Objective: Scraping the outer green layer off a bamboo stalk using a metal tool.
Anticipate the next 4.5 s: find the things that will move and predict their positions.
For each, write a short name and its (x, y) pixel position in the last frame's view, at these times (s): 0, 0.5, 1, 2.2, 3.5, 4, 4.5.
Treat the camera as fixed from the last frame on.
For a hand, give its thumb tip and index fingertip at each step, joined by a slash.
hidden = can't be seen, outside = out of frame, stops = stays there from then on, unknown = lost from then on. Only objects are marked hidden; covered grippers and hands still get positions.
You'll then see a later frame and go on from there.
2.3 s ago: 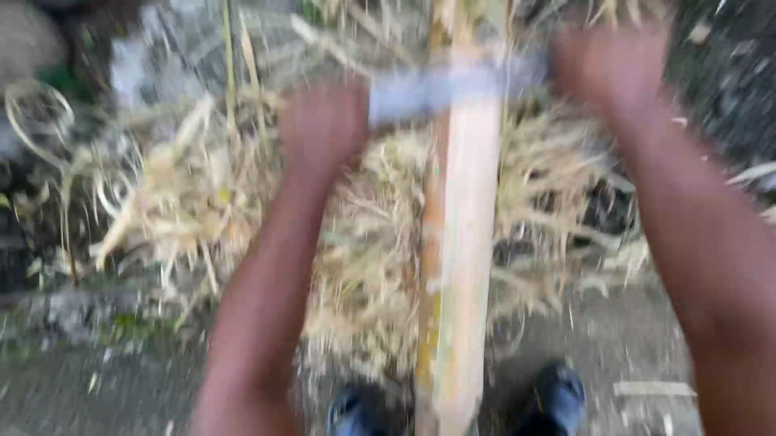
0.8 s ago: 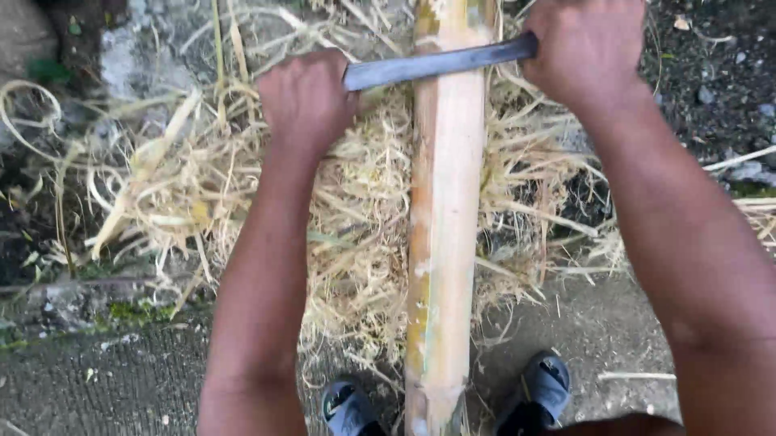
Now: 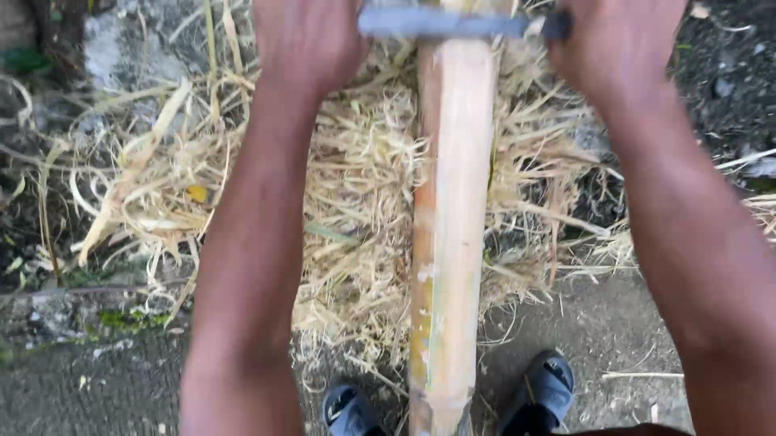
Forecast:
metal scraping knife with dark handle: (461, 25) (461, 61) (445, 40) (456, 129) hidden hidden hidden
left hand: (348, 35)/(337, 54) (353, 47)/(344, 57) (321, 44)/(322, 51) (353, 106)/(346, 134) unknown
right hand: (556, 68)/(573, 68) (550, 64)/(563, 72) (538, 55)/(550, 57) (536, 113)/(547, 123) unknown

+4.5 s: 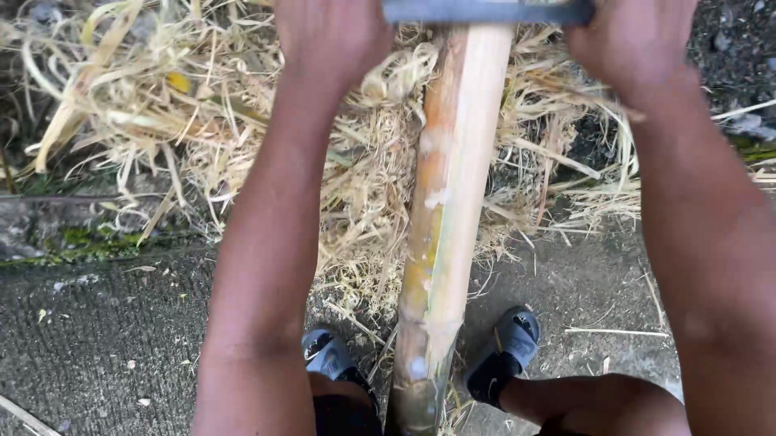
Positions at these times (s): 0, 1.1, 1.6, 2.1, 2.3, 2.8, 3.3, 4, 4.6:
metal scraping knife with dark handle: hidden (454, 285) (453, 279) (460, 284) (472, 214) (450, 266) (459, 206) (455, 230) (457, 249)

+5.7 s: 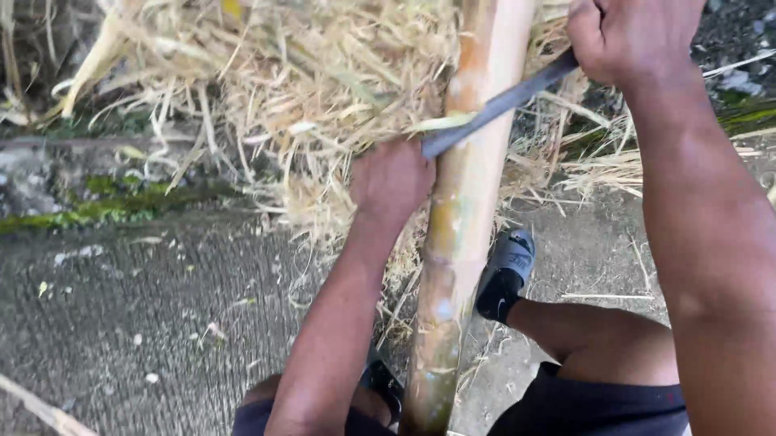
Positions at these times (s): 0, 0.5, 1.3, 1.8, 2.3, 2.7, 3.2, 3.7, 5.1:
metal scraping knife with dark handle: (502, 103) (484, 155) (459, 232) outside outside (467, 222) (474, 202) (474, 134) (485, 115)
left hand: (423, 158)/(415, 158) outside (388, 234)/(381, 229) (427, 14)/(415, 23) outside/(394, 2) (396, 220)/(389, 224) (403, 215)/(396, 212) (396, 164)/(387, 164) (402, 144)/(390, 145)

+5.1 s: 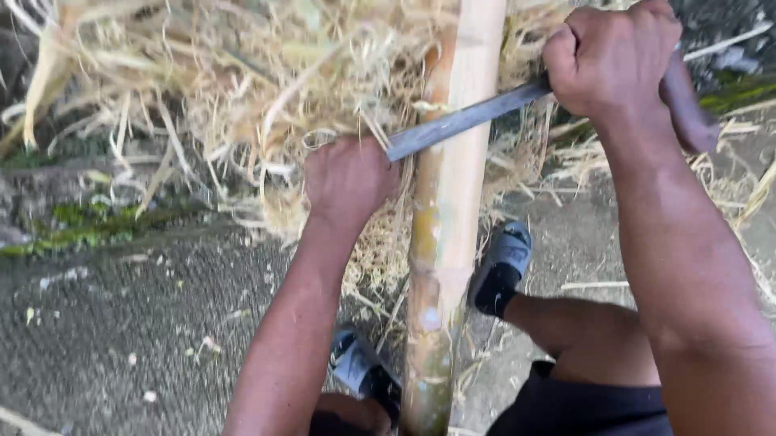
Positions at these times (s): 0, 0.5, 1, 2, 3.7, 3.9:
metal scraping knife with dark handle: (470, 116) (467, 86) (463, 52) (435, 195) hidden (458, 68)

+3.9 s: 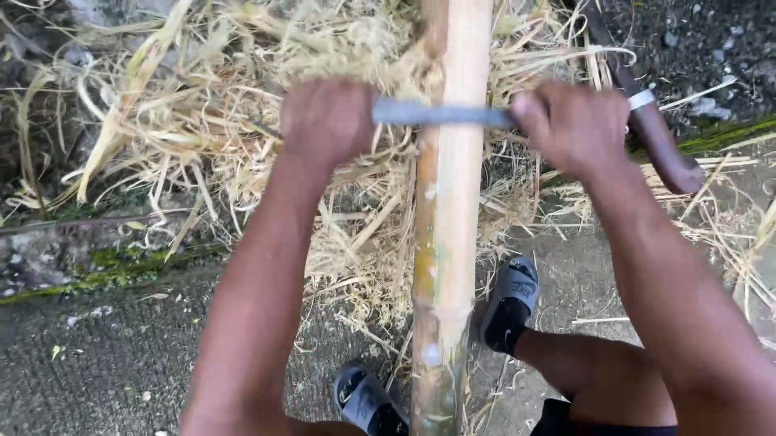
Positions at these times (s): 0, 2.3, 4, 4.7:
metal scraping knife with dark handle: (446, 114) (481, 55) hidden (457, 207)
right hand: (521, 108)/(550, 123) (562, 67)/(569, 64) unknown

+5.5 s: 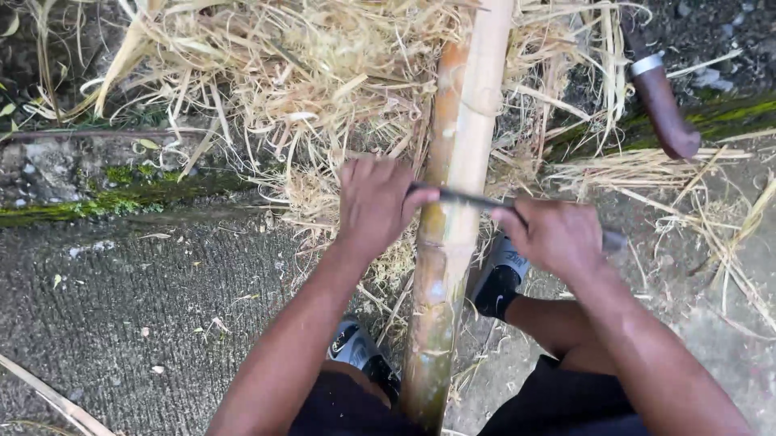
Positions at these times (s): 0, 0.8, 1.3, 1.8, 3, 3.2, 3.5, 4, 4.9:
metal scraping knife with dark handle: (470, 201) (463, 176) (459, 159) (457, 247) (461, 266) (477, 136) (467, 195) (473, 97) (461, 150)
left hand: (439, 199)/(413, 184) (428, 183)/(398, 178) (423, 153)/(395, 149) (420, 243)/(394, 234) (432, 260)/(404, 250) (446, 137)/(413, 131) (435, 193)/(402, 184) (436, 103)/(403, 99) (419, 150)/(391, 151)
right hand: (493, 215)/(524, 223) (487, 198)/(522, 209) (484, 172)/(520, 177) (478, 249)/(511, 256) (489, 266)/(521, 279) (501, 154)/(537, 169) (493, 207)/(528, 224) (496, 119)/(540, 136) (484, 158)/(520, 153)

